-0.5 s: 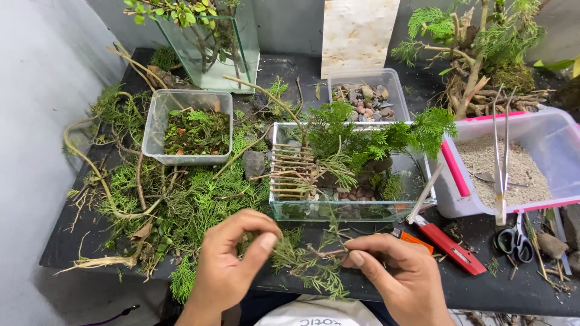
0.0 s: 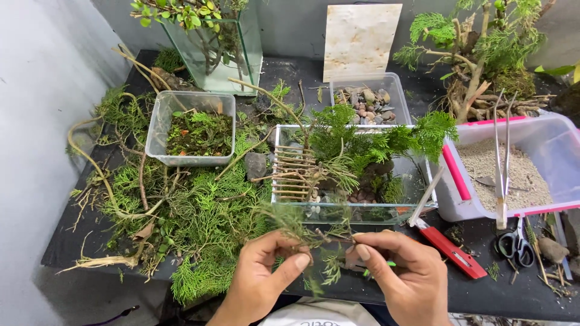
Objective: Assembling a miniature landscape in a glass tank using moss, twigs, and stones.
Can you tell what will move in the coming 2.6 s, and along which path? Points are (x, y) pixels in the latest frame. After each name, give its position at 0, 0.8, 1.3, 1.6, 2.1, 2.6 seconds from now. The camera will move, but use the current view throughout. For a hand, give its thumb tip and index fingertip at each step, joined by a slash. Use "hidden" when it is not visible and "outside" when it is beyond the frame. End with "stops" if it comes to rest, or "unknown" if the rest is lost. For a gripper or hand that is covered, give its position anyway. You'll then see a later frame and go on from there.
small conifer sprig: (310, 241) (272, 252) (241, 266) (232, 267) (224, 257) (230, 271)
left hand: (306, 256)/(307, 255) (317, 275)/(309, 244) (276, 270)/(273, 263) (278, 265)/(276, 254) (264, 259)/(260, 247) (271, 271)/(269, 262)
right hand: (360, 249)/(355, 239) (327, 257)/(323, 247) (303, 269)/(301, 255) (291, 266)/(292, 253) (296, 261)/(291, 257) (284, 268)/(280, 258)

